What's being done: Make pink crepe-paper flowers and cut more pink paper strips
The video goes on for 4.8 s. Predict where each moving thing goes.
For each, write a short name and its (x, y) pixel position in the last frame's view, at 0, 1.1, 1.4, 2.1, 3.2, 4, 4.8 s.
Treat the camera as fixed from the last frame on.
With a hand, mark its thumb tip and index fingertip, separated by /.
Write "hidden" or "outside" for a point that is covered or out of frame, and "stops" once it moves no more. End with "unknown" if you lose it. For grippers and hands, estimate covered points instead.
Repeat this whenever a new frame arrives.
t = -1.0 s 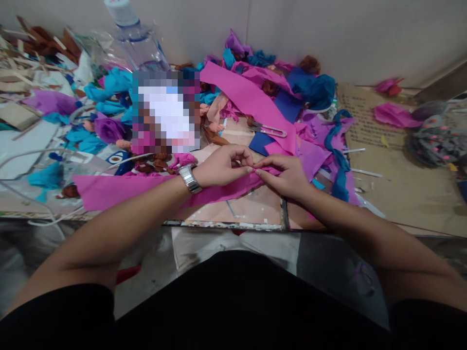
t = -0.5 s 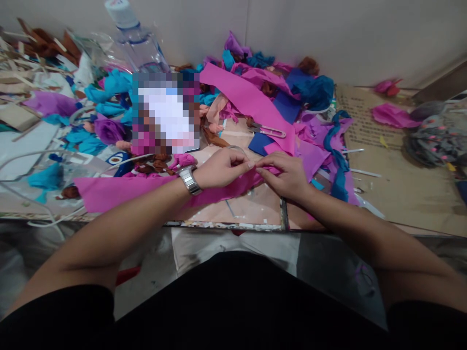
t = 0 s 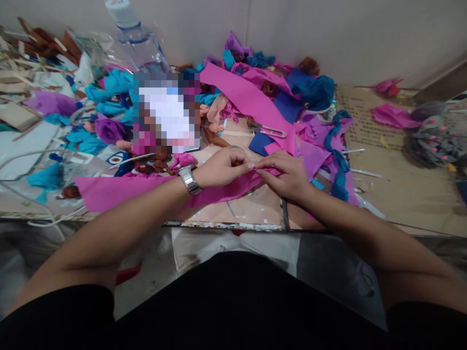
long pink crepe-paper strip: (219, 193) (223, 195) (223, 195) (225, 196) (245, 187) stops
left hand: (256, 167)/(245, 176) (256, 168)/(250, 174) (257, 169)/(252, 174) (257, 169)/(251, 175) (256, 170)/(253, 173) (255, 168)/(252, 169) (250, 171)/(249, 170)

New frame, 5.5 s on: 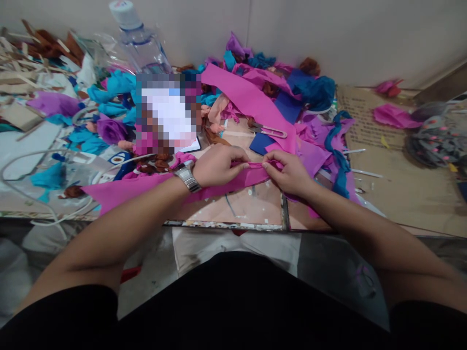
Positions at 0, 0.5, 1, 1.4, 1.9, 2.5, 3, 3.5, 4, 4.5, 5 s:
long pink crepe-paper strip: (233, 185) (233, 193) (235, 187) (237, 191) (239, 184) (239, 189) (243, 176) (244, 184) (240, 189) (242, 178) (241, 172)
left hand: (251, 165)/(248, 168) (250, 174)/(252, 178) (238, 167)/(252, 170) (242, 176)/(251, 176) (235, 170)/(247, 172) (257, 174)/(250, 177) (249, 161)/(241, 168) (254, 173)/(247, 175) (255, 173)/(248, 180) (246, 165)/(236, 173) (240, 149)/(237, 149)
right hand: (263, 164)/(262, 167) (255, 172)/(254, 170) (259, 169)/(255, 168) (257, 171)/(253, 173) (260, 169)/(256, 170) (258, 170)/(255, 168) (260, 166)/(260, 165) (256, 171)/(254, 169) (256, 173)/(253, 171) (261, 170)/(261, 172) (260, 170)/(261, 173)

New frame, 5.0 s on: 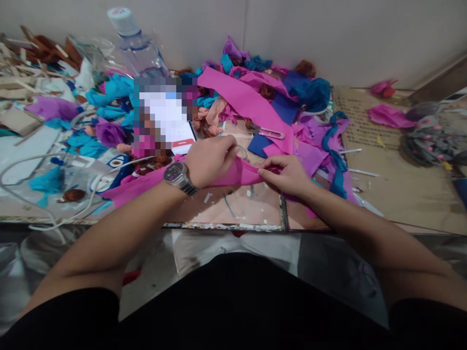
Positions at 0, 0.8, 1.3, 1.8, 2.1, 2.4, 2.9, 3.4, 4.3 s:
long pink crepe-paper strip: (239, 173) (240, 186) (241, 180) (245, 178) (244, 175) (248, 180) stops
left hand: (238, 151)/(235, 151) (238, 172)/(252, 176) (233, 168)/(247, 170) (243, 164)/(244, 166) (230, 161)/(242, 161) (243, 174)/(249, 169) (235, 170)/(243, 172) (250, 173)/(248, 179) (253, 171)/(249, 175)
right hand: (259, 171)/(259, 174) (255, 174)/(251, 175) (258, 173)/(253, 173) (257, 172)/(254, 171) (259, 171)/(253, 169) (259, 170)/(252, 169) (258, 171)/(251, 170) (254, 175)/(249, 173) (253, 172)/(253, 171)

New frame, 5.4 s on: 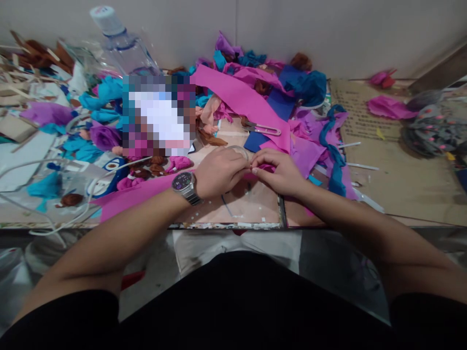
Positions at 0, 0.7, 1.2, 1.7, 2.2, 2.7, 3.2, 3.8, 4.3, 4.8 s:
long pink crepe-paper strip: (248, 177) (247, 176) (247, 171) (245, 163) (240, 156) (249, 178) (245, 180) (240, 185) stops
left hand: (249, 170)/(245, 171) (243, 170)/(243, 172) (234, 169)/(238, 168) (221, 154)/(227, 154) (210, 138)/(217, 139) (248, 173)/(248, 168) (248, 173)/(246, 176) (241, 176)/(239, 183) (241, 174)/(242, 182) (248, 171)/(241, 180)
right hand: (253, 170)/(254, 172) (253, 170)/(253, 173) (260, 163)/(260, 165) (263, 159)/(264, 163) (266, 155)/(265, 158) (251, 172)/(252, 174) (250, 173)/(248, 170) (252, 173)/(248, 174) stops

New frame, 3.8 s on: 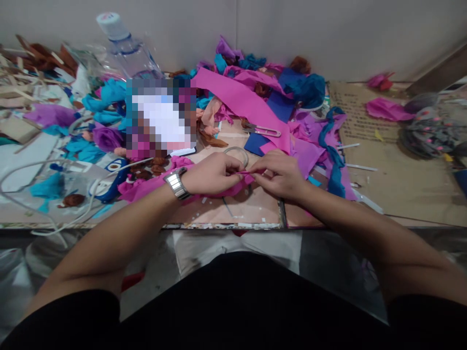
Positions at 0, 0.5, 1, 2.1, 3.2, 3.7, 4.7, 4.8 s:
long pink crepe-paper strip: (241, 186) (240, 186) (239, 185) (246, 182) (249, 181) (249, 180) (244, 162) (245, 165)
left hand: (242, 177)/(240, 183) (242, 175)/(242, 182) (249, 172)/(242, 181) (250, 174)/(246, 177) (247, 173)/(245, 175) (249, 174)/(243, 177) (226, 154)/(231, 152) (232, 161)/(235, 158)
right hand: (252, 174)/(248, 174) (251, 177)/(246, 176) (251, 176)/(249, 174) (251, 173)/(251, 175) (253, 169)/(252, 171) (252, 171)/(253, 172) (261, 158)/(260, 159) (258, 162)/(257, 163)

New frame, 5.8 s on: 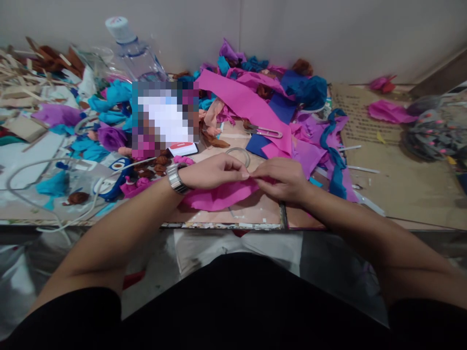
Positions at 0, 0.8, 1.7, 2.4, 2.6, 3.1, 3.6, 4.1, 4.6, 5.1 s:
long pink crepe-paper strip: (233, 193) (241, 186) (252, 184) (252, 177) (251, 175) (248, 167) (252, 182) (250, 166) (251, 149) (257, 180)
left hand: (247, 178)/(241, 186) (248, 173)/(243, 178) (250, 176)/(247, 177) (250, 171)/(245, 172) (245, 168)/(244, 170) (226, 156)/(234, 156) (248, 174)/(245, 176) (230, 159)/(231, 162) (221, 148)/(223, 147) (252, 174)/(251, 170)
right hand: (255, 180)/(248, 180) (251, 177)/(250, 175) (256, 173)/(255, 176) (257, 169)/(257, 171) (258, 167)/(258, 169) (264, 159)/(264, 163) (255, 174)/(254, 175) (268, 160)/(268, 163) (288, 137)/(286, 141) (257, 171)/(257, 173)

